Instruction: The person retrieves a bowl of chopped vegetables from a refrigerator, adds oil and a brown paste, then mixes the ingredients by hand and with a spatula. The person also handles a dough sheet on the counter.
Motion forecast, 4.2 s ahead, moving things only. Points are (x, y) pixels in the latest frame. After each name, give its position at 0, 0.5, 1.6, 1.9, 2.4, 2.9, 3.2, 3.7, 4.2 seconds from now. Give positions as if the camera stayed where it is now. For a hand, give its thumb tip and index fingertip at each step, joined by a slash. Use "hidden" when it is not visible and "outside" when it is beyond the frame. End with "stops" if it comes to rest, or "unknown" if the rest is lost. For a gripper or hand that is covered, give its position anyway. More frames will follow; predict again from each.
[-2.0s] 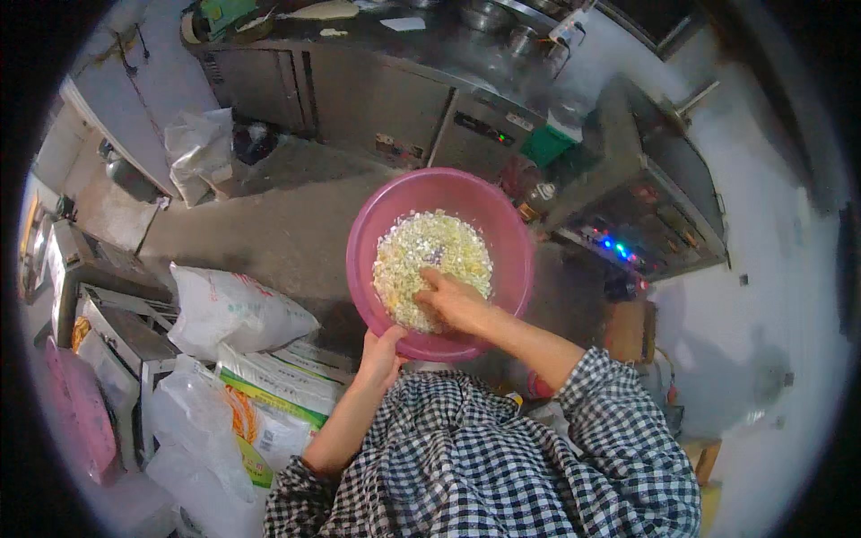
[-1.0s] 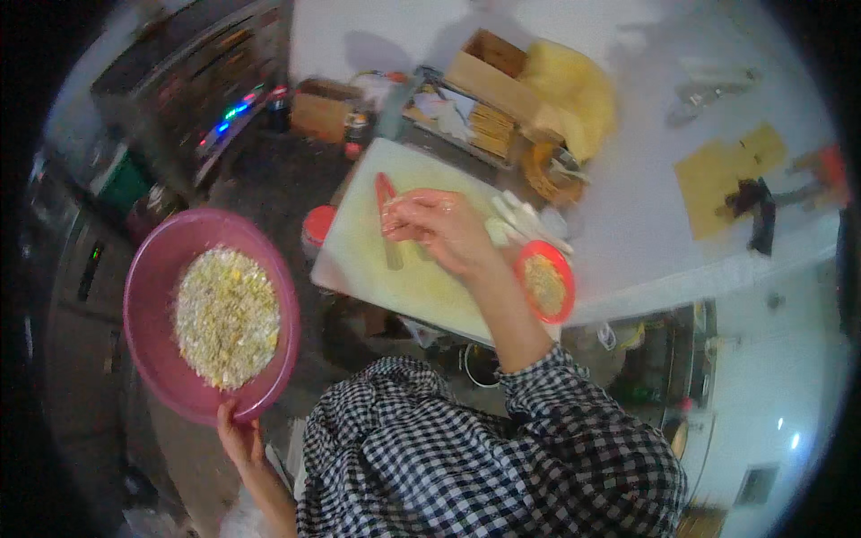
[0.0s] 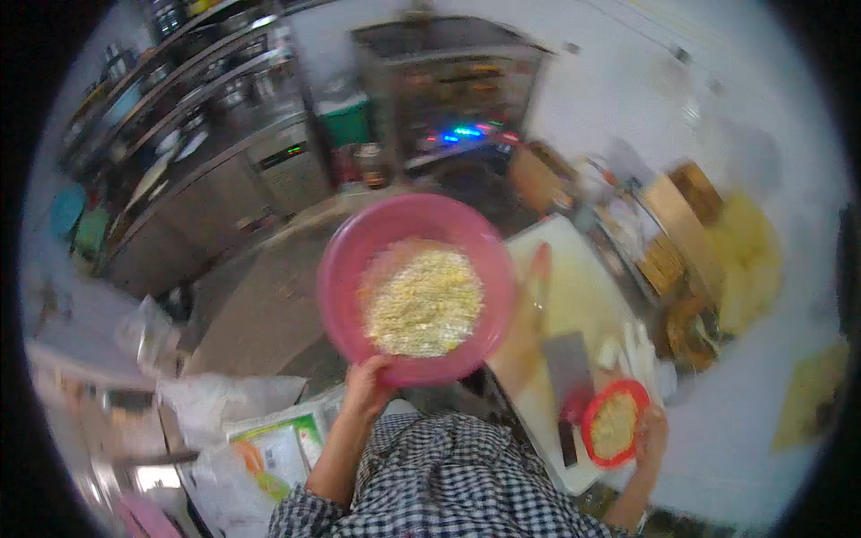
pink plastic basin of chopped vegetables: (417, 289) (355, 268) (115, 289) (91, 326) (73, 367) (73, 407) (70, 413) (66, 415) (69, 422)
left hand: (387, 356)/(392, 349) (381, 319)/(383, 305) (160, 309)/(162, 310) (133, 342)/(135, 343) (108, 380)/(111, 379) (103, 414)/(104, 413) (96, 420)/(98, 421) (88, 422)/(90, 423) (86, 424)/(89, 426)
right hand: (648, 408)/(649, 404) (410, 260)/(401, 256) (166, 287)/(162, 296) (134, 341)/(132, 347) (107, 382)/(109, 384) (108, 409)/(107, 408) (100, 412)/(101, 411) (91, 421)/(92, 422) (88, 417)/(87, 418)

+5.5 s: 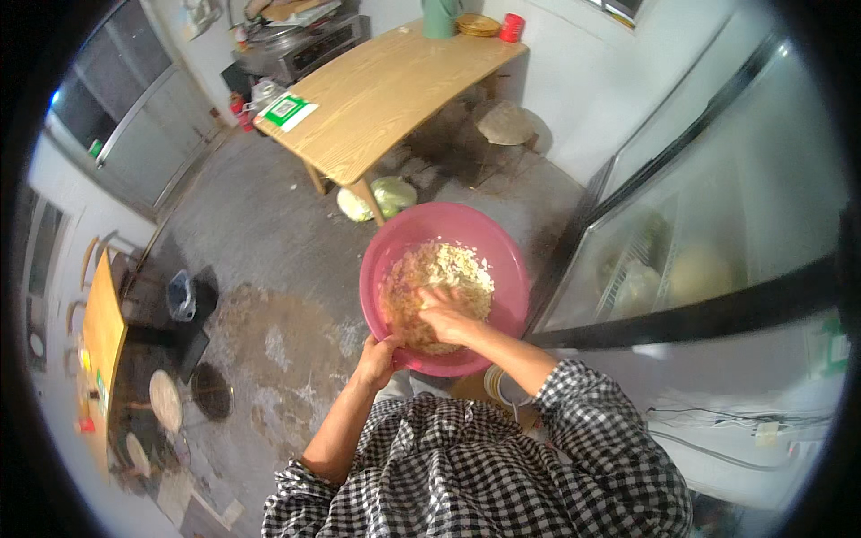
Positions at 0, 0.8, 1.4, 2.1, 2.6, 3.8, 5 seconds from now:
pink plastic basin of chopped vegetables: (444, 289) (503, 166) (483, 102) (425, 72) stops
black-framed glass refrigerator door: (679, 114) (679, 114) (679, 114) (679, 114) (711, 153) (612, 107) (612, 107)
left hand: (401, 336)/(407, 328) (459, 191)/(462, 188) (452, 124)/(454, 123) (415, 94)/(425, 100) (637, 194)/(644, 191) (558, 164)/(555, 169) (629, 172)/(625, 186)
right hand: (440, 319)/(428, 306) (479, 176)/(477, 161) (478, 90)/(474, 90) (512, 51)/(505, 52) (618, 220)/(609, 218) (616, 170)/(609, 165) (638, 178)/(632, 177)

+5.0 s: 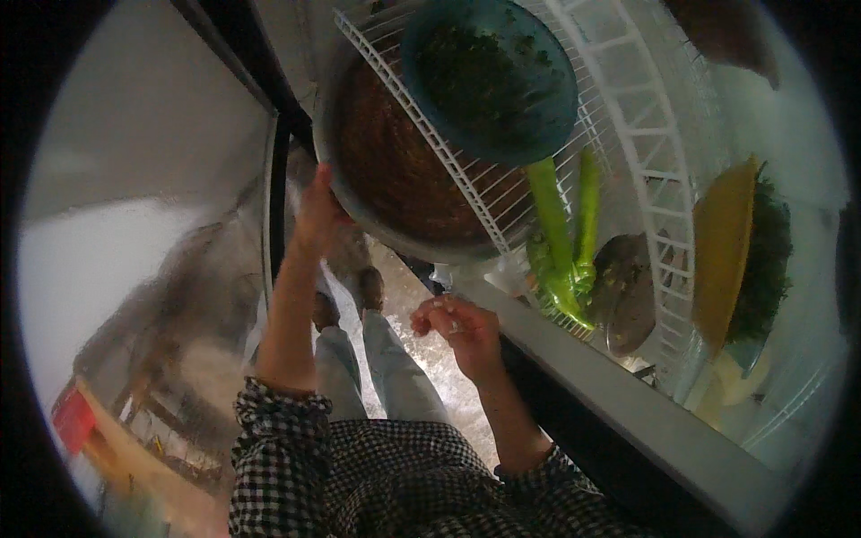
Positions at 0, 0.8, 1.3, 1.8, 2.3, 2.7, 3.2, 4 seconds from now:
large metal basin of minced meat: (420, 151) (391, 156) (384, 161) (386, 158) (405, 172) stops
large lump of minced meat: hidden hidden hidden (354, 197) (362, 199) (372, 416) outside outside
left hand: (324, 164)/(349, 171) (300, 193)/(324, 198) (303, 219)/(325, 213) (306, 228)/(324, 222) (286, 276)/(307, 265) (321, 432)/(359, 394) outside (335, 507)/(352, 494)
right hand: (436, 314)/(422, 320) (412, 190)/(408, 172) (408, 197)/(396, 210) (377, 178)/(352, 180) (393, 202)/(369, 181) (400, 398)/(359, 413) outside outside

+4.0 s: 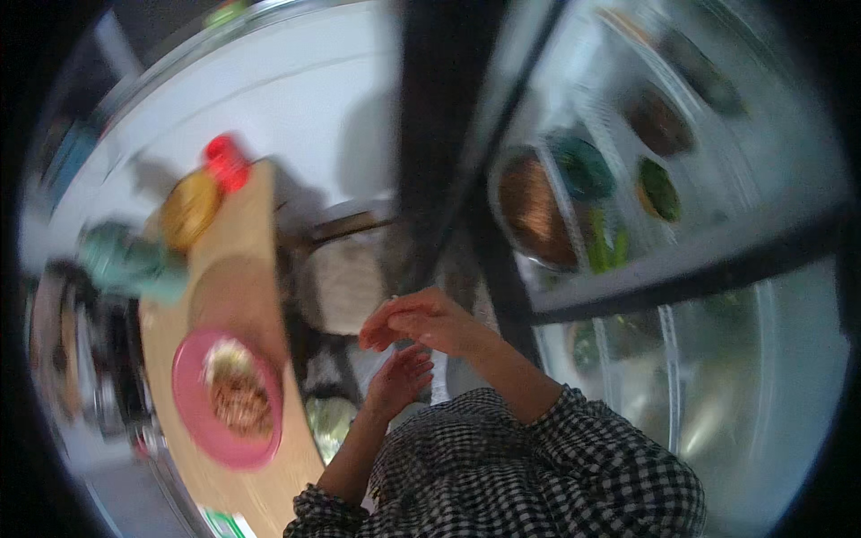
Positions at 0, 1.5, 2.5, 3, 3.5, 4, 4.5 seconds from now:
large lump of minced meat: hidden hidden (517, 202) (523, 226) (392, 364) (203, 418) (191, 432)
left hand: (397, 352)/(422, 349) (500, 240)/(511, 246) (488, 241)/(495, 247) (481, 222)/(501, 222) (384, 349)/(417, 329) (310, 442)/(326, 417) (351, 374)/(380, 358)
right hand: (392, 322)/(370, 328) (540, 250)/(528, 257) (527, 200)/(513, 196) (543, 228)/(527, 215) (423, 322)/(392, 329) (223, 409)/(214, 402) (269, 374)/(248, 389)

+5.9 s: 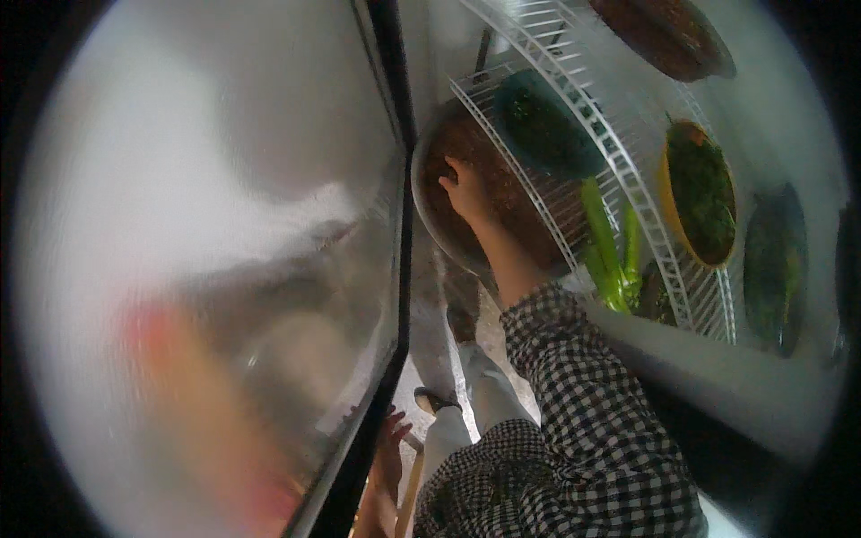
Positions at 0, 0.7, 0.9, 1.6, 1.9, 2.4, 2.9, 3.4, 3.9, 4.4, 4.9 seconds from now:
black-framed glass refrigerator door: (215, 256) (215, 256) (215, 256) (215, 256) (215, 256) (215, 256) (215, 256) (497, 154) (565, 181) stops
large metal basin of minced meat: (487, 191) (487, 191) (487, 191) (487, 191) (487, 191) (499, 193) (508, 181) stops
small handful of minced meat: hidden hidden hidden (490, 208) (538, 339) (575, 438) outside outside hidden hidden hidden
left hand: (384, 423)/(389, 408) (404, 430)/(396, 410) (400, 430)/(393, 412) (389, 412)/(395, 401) (466, 309)/(462, 299) (511, 274)/(513, 266) (411, 393)/(417, 381) (453, 467)/(444, 442) (433, 454)/(431, 444) (458, 415)/(460, 408) (441, 387)/(445, 382)
right hand: (439, 176)/(445, 156) (429, 194)/(431, 183) (441, 203)/(438, 186) (496, 203)/(487, 186) (562, 317)/(551, 307) (607, 454)/(590, 441) outside outside outside (437, 323)/(439, 321) (438, 300)/(438, 296)

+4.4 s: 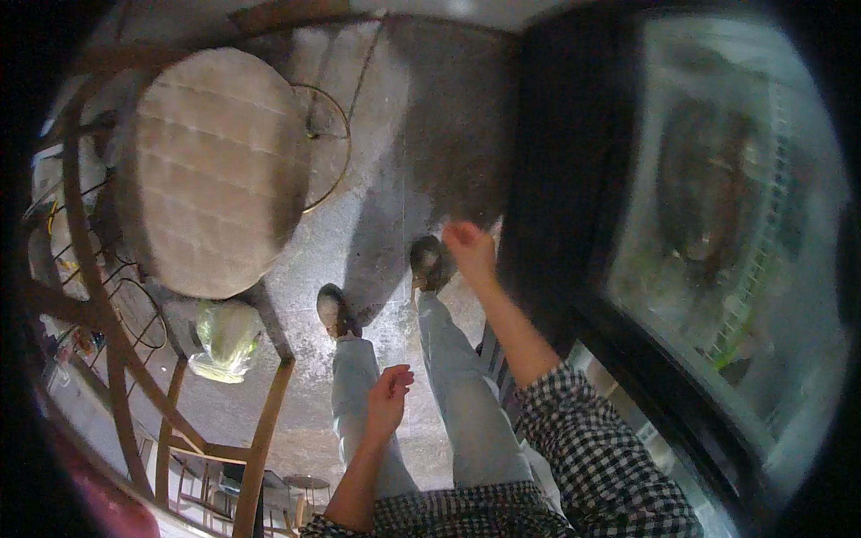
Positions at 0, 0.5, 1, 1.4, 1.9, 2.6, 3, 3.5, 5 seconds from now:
left hand: (402, 379)/(407, 369) (393, 324)/(398, 317) (394, 314)/(401, 306) (398, 307)/(404, 301) (403, 312)/(409, 306) (274, 510)/(278, 492) outside/(162, 520) (166, 537)/(155, 513) (146, 520)/(138, 508)
right hand: (445, 232)/(447, 228) (427, 191)/(431, 185) (459, 182)/(462, 181) (482, 179)/(487, 174) (459, 202)/(464, 201) unknown

